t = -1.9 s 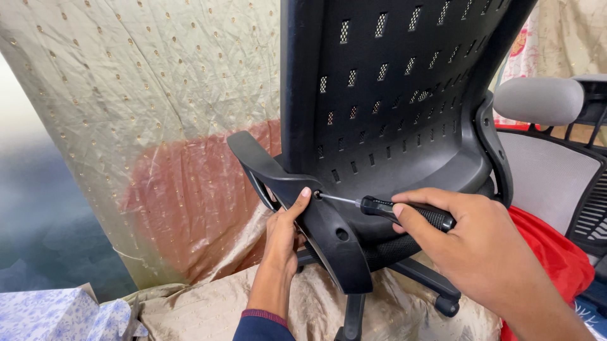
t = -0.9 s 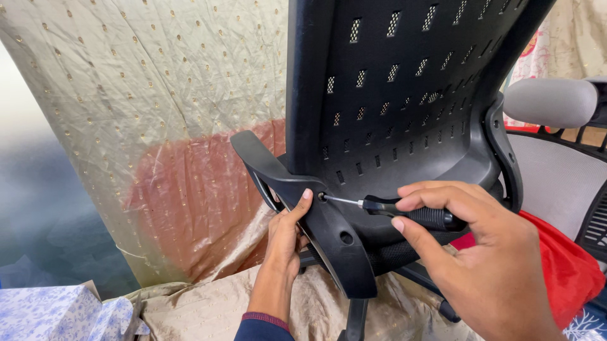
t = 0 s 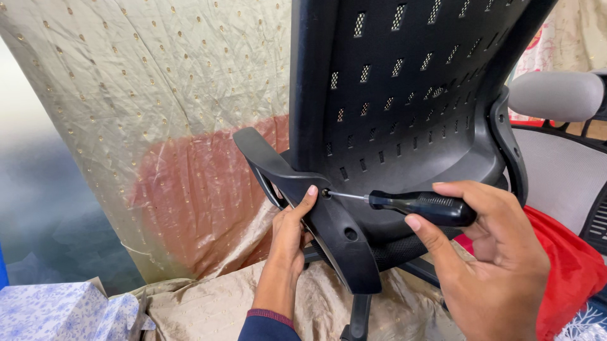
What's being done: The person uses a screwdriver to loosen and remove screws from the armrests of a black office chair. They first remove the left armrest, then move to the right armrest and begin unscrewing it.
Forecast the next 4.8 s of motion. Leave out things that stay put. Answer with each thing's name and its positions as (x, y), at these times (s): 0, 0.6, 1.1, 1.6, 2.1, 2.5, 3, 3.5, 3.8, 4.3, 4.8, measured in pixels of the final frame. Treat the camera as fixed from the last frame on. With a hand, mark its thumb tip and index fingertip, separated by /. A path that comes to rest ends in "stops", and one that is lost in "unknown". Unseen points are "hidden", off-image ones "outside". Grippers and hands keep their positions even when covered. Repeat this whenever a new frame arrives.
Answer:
black-handled screwdriver: (398, 202) (398, 201) (397, 203) (398, 206) (398, 216) stops
right hand: (418, 220)/(441, 187) (434, 218)/(460, 172) (437, 228)/(459, 189) (442, 230)/(461, 192) (414, 225)/(409, 201) (417, 241)/(418, 222) (411, 216)/(430, 216) (412, 232)/(429, 221) (410, 235)/(412, 210) (417, 211)/(424, 212) (405, 241)/(422, 192)

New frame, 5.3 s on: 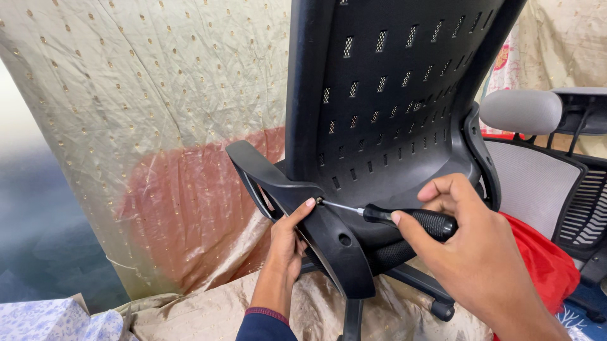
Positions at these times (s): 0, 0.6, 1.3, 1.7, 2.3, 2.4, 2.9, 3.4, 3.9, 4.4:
black-handled screwdriver: (385, 216) (384, 216) (386, 208) (389, 200) (388, 195) (387, 196) (390, 191) (395, 188) (395, 193) (383, 203)
right hand: (403, 218)/(429, 201) (411, 197)/(424, 202) (405, 209)/(432, 183) (414, 210)/(425, 187) (415, 199)/(451, 145) (414, 202)/(444, 148) (419, 209)/(431, 158) (425, 196)/(435, 161) (416, 208)/(426, 169) (409, 211)/(419, 176)

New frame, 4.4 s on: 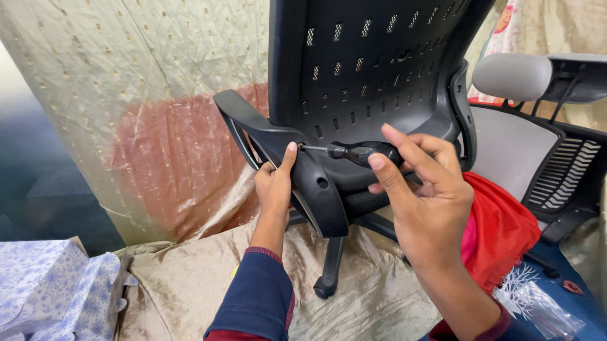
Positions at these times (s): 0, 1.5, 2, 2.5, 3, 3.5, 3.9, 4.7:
black-handled screwdriver: (351, 152) (359, 150) (367, 152) (360, 160) (352, 164) (347, 173) (346, 168) (328, 172)
black office chair: (370, 112) (377, 112) (382, 115) (385, 114) (385, 113) (386, 114) stops
left hand: (292, 146)/(292, 161) (293, 148)/(293, 165) (301, 151)/(271, 171) (318, 144)/(325, 156) (313, 141)/(321, 154) (306, 150)/(320, 152) (307, 146)/(310, 147) (292, 145)/(298, 148)
right hand: (374, 159)/(386, 127) (387, 158)/(404, 129) (397, 155)/(405, 137) (376, 179)/(381, 152) (360, 189)/(362, 149) (352, 197)/(364, 161) (350, 194)/(364, 158) (330, 203)/(340, 160)

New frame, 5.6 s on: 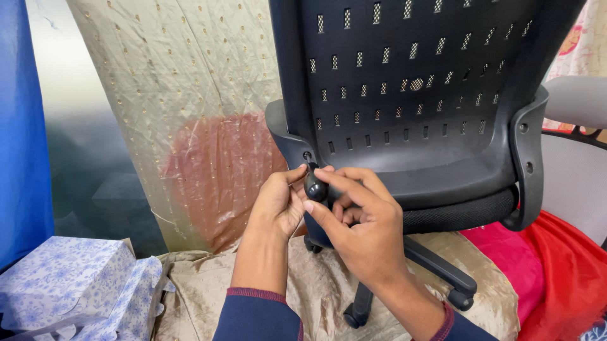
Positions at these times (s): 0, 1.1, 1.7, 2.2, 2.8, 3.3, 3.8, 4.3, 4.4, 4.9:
black-handled screwdriver: (314, 182) (384, 197) (349, 176) (346, 174) (343, 176) (342, 184) (303, 178) (289, 247) (288, 264) (312, 312)
black office chair: (403, 135) (406, 134) (406, 130) (406, 132) (403, 135) (407, 135) (412, 146) stops
small metal screw: (307, 155) (307, 155) (307, 155) (307, 155) (303, 142) hidden hidden hidden hidden (288, 291)
left hand: (302, 168)/(316, 170) (301, 157)/(270, 145) (296, 156)/(285, 150) (300, 157)/(276, 138) (304, 149)/(301, 145) (278, 198)/(275, 194) (273, 282)/(272, 283) (283, 295)/(283, 286) (288, 300)/(288, 284) (289, 307)/(291, 292)
right hand: (310, 206)/(318, 171) (374, 136)/(364, 143) (312, 158)/(307, 146) (307, 152)/(312, 150) (315, 148)/(314, 150) (316, 157)/(320, 148) (285, 182)/(287, 171) (278, 253)/(280, 245) (280, 271)/(280, 261) (311, 314)/(307, 314)

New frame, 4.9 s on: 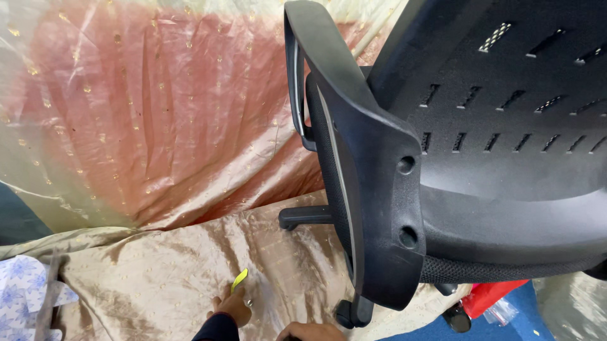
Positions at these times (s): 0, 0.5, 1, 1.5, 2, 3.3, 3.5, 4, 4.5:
black-handled screwdriver: (290, 338) (286, 339) outside outside outside outside outside outside outside
black office chair: (517, 142) (517, 142) (517, 142) (558, 127) outside outside outside outside (579, 143)
small metal screw: (249, 303) (255, 318) outside hidden hidden hidden hidden hidden hidden
left hand: (244, 311)/(243, 287) (238, 319)/(226, 312) (266, 227)/(253, 238) (379, 154)/(367, 173) (465, 242)/(420, 238) (504, 274)/(440, 240) (487, 264)/(448, 259) outside/(583, 332) outside
right hand: outside/(282, 339) outside/(276, 340) outside/(295, 338) outside/(476, 313) (572, 329)/(506, 260) outside/(602, 259) outside outside outside

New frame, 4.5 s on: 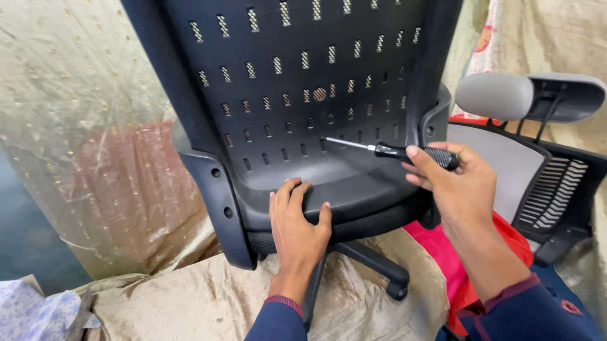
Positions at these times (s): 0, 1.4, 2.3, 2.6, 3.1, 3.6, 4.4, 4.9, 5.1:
black-handled screwdriver: (394, 152) (483, 207) (472, 205) (470, 197) (477, 185) (475, 181) stops
black office chair: (308, 149) (276, 162) stops
left hand: (325, 205)/(309, 184) (419, 174)/(406, 150) (417, 170)/(404, 149) (417, 169)/(403, 149) (414, 170)/(401, 150) (413, 173)/(398, 149) (404, 180)/(398, 146) stops
right hand: (414, 151)/(427, 146) (489, 217)/(498, 204) (479, 208)/(481, 201) (473, 216)/(471, 198) (480, 200)/(502, 186) (494, 183)/(510, 176) (499, 182)/(508, 179) (478, 197)/(503, 172) (495, 183)/(512, 181)

